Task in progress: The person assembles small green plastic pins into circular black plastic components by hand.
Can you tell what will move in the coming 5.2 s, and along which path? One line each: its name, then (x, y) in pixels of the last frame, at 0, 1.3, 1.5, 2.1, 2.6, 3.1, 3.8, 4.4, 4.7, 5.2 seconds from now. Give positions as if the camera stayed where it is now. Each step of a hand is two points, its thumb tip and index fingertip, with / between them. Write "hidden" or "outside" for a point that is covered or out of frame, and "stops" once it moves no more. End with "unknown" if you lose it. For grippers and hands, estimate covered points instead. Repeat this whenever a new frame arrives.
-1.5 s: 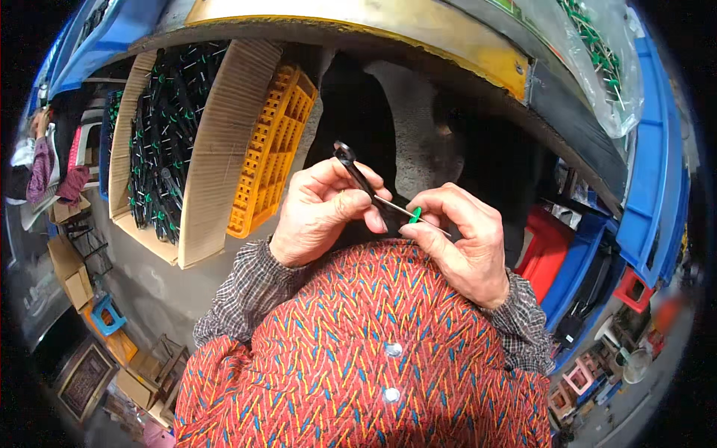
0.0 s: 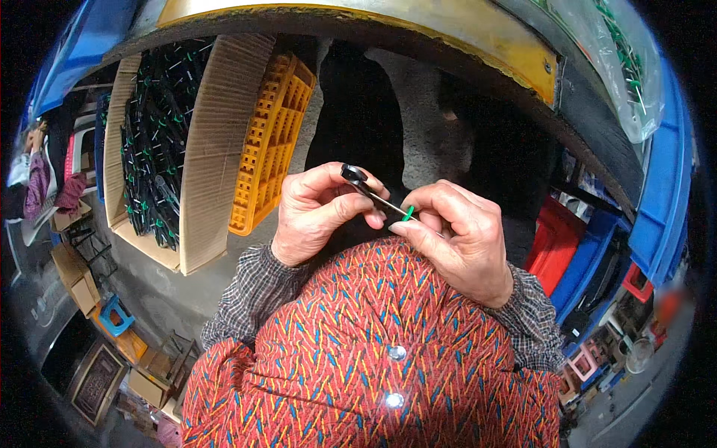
black plastic arm with round end: (365, 190) (381, 196) (384, 194) (386, 188) (384, 192) (386, 189) stops
metal pin with green plastic disc: (409, 213) (413, 211) (414, 212) (417, 210) (415, 206) (416, 206) (414, 201) stops
left hand: (365, 201)/(371, 185) (373, 204)/(378, 192) (375, 203)/(375, 194) (379, 200)/(382, 192) (376, 197)/(381, 187) (376, 198)/(383, 185) (375, 191)/(380, 182) stops
right hand: (403, 228)/(411, 209) (408, 227)/(424, 214) (411, 220)/(421, 203) (412, 222)/(425, 210) (406, 219)/(418, 215) (414, 213)/(425, 200) (407, 215)/(421, 206) (403, 217)/(419, 208) (406, 211)/(420, 198) (400, 209)/(407, 223)

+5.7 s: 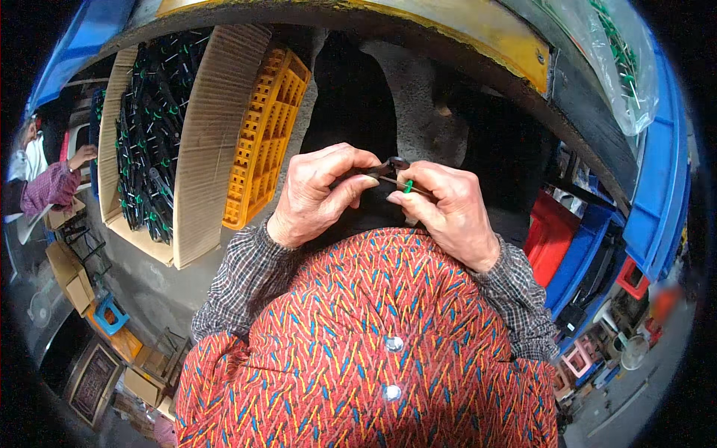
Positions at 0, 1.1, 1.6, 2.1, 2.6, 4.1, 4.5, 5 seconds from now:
black plastic arm with round end: (378, 171) (380, 180) (382, 179) (383, 181) (383, 179) (374, 172) (369, 170) (358, 171)
metal pin with green plastic disc: (408, 186) (413, 191) (412, 194) (414, 191) (413, 188) (392, 182) (387, 180) (397, 186)
right hand: (393, 198)/(407, 188) (399, 206)/(407, 214) (397, 205)/(411, 195) (399, 204)/(409, 211) (399, 206)/(407, 208) (395, 189)/(404, 210) (391, 191)/(403, 197) (383, 197)/(390, 200)

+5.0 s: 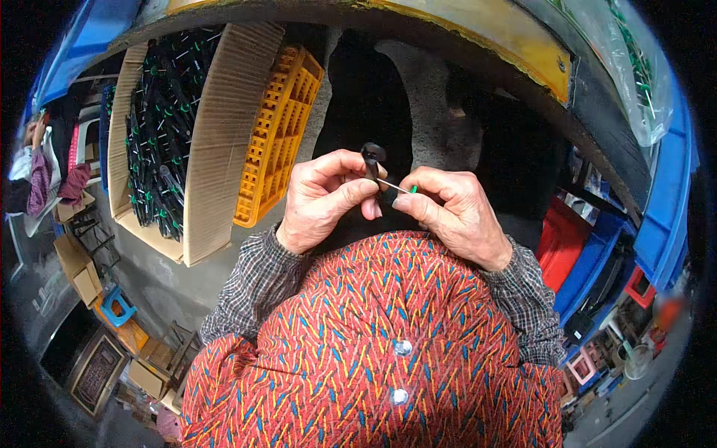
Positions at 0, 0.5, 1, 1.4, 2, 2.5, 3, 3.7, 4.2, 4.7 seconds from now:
black plastic arm with round end: (373, 175) (358, 173) (365, 176) (364, 175) (367, 176) (369, 181) (371, 187) (358, 177) (360, 179) (366, 183)
metal pin with green plastic disc: (412, 190) (405, 197) (402, 195) (409, 193) (401, 195) (408, 199) (413, 202) (404, 205) (403, 202) (407, 196)
left hand: (372, 185)/(378, 172) (352, 181)/(367, 166) (363, 186)/(373, 172) (363, 185)/(370, 172) (364, 187)/(373, 173) (365, 189)/(372, 176) (369, 193)/(376, 181) (351, 187)/(366, 171) (358, 189)/(369, 176) (363, 189)/(371, 178)
right hand: (398, 201)/(405, 205) (388, 212)/(401, 204) (387, 206)/(399, 203) (393, 207)/(403, 208) (387, 210)/(393, 208) (390, 210)/(399, 211) (399, 218)/(409, 209) (388, 218)/(399, 205) (388, 218)/(396, 203) (393, 209)/(403, 212)

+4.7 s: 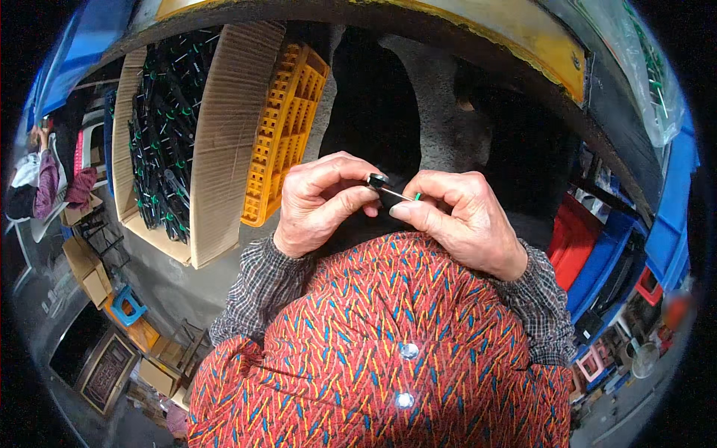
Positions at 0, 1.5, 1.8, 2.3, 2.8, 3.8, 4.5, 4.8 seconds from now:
black plastic arm with round end: (374, 185) (378, 184) (380, 180) (380, 182) (377, 178) (389, 174) (423, 190) (428, 188)
metal pin with green plastic disc: (417, 198) (418, 194) (411, 203) (412, 203) (410, 195) (422, 192) (445, 195) (447, 193)
left hand: (371, 191)/(379, 179) (374, 193)/(378, 180) (373, 191)/(375, 180) (375, 199)/(372, 189) (373, 194)/(371, 183) (384, 195)/(381, 178) (422, 203)/(415, 187) (425, 194)/(417, 180)
right hand: (402, 213)/(413, 215) (402, 211)/(413, 210) (402, 212)/(413, 199) (402, 217)/(415, 197) (399, 209)/(414, 193) (408, 208)/(418, 189) (435, 210)/(437, 187) (439, 204)/(437, 181)

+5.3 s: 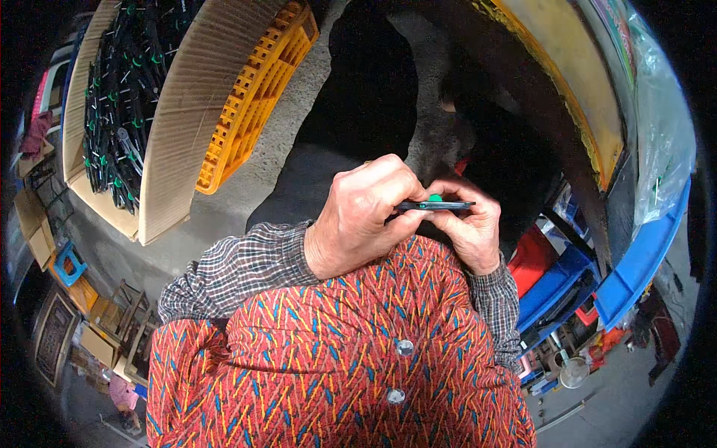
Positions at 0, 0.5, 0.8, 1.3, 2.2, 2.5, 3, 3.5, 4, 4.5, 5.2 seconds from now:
black plastic arm with round end: (428, 206) (427, 205) (427, 205) (427, 205) (416, 196) (420, 203) (431, 236) (442, 239) (437, 238) (434, 234) (446, 238)
metal pin with green plastic disc: (435, 199) (433, 198) (433, 198) (434, 198) (438, 204) (441, 213) (451, 246) (460, 251) (456, 248) (451, 247) (472, 256)
left hand: (419, 210)/(416, 195) (418, 210)/(415, 194) (419, 209)/(416, 194) (418, 207)/(415, 196) (413, 206)/(408, 194) (425, 226)/(435, 192) (447, 249)/(455, 236) (454, 257)/(459, 242) (448, 251)/(454, 239) (443, 250)/(448, 239) (465, 261)/(466, 249)
right hand: (426, 212)/(427, 191) (431, 210)/(424, 191) (428, 212)/(423, 189) (427, 211)/(422, 191) (443, 209)/(437, 200) (451, 219)/(446, 214) (464, 260)/(468, 246) (641, 308)/(642, 306) (611, 281)/(615, 290) (615, 283)/(619, 288) (622, 275)/(626, 282)

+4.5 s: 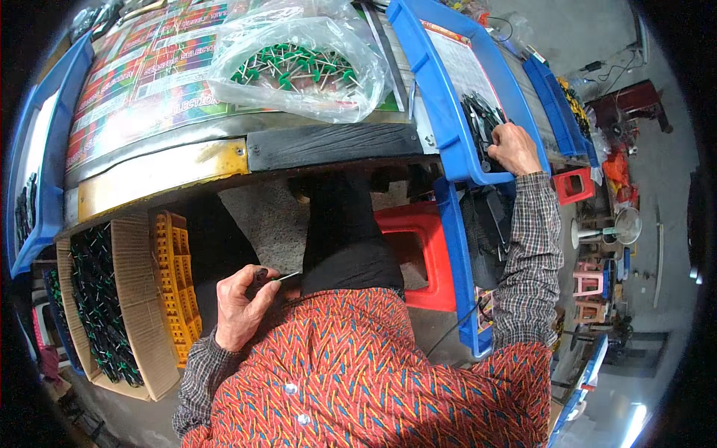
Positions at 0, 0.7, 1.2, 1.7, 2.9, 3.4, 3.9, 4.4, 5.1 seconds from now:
black plastic arm with round end: (257, 281) (251, 276) (243, 273) (240, 275) (258, 264) (258, 262) (258, 263) (258, 258) (264, 262)
metal pin with green plastic disc: (278, 280) (279, 272) (269, 270) (261, 274) (273, 260) stops
black plastic arm with round end: hidden (491, 116) (494, 118) (399, 174) (311, 239) (308, 239) (306, 241) (305, 243) (301, 247)
left hand: (273, 285)/(272, 277) (274, 278)/(275, 272) (264, 274)/(268, 267) (260, 279)/(264, 272) (272, 266)/(270, 259) (274, 265)/(273, 259) (273, 266)/(273, 260) (274, 264)/(268, 256) (277, 269)/(268, 259)
right hand: (494, 150)/(504, 147) (490, 138)/(500, 135) (492, 129)/(491, 130) (396, 184)/(393, 176) (306, 253)/(303, 240) (302, 252)/(300, 240) (301, 254)/(298, 241) (297, 254)/(297, 245) (300, 258)/(293, 248)

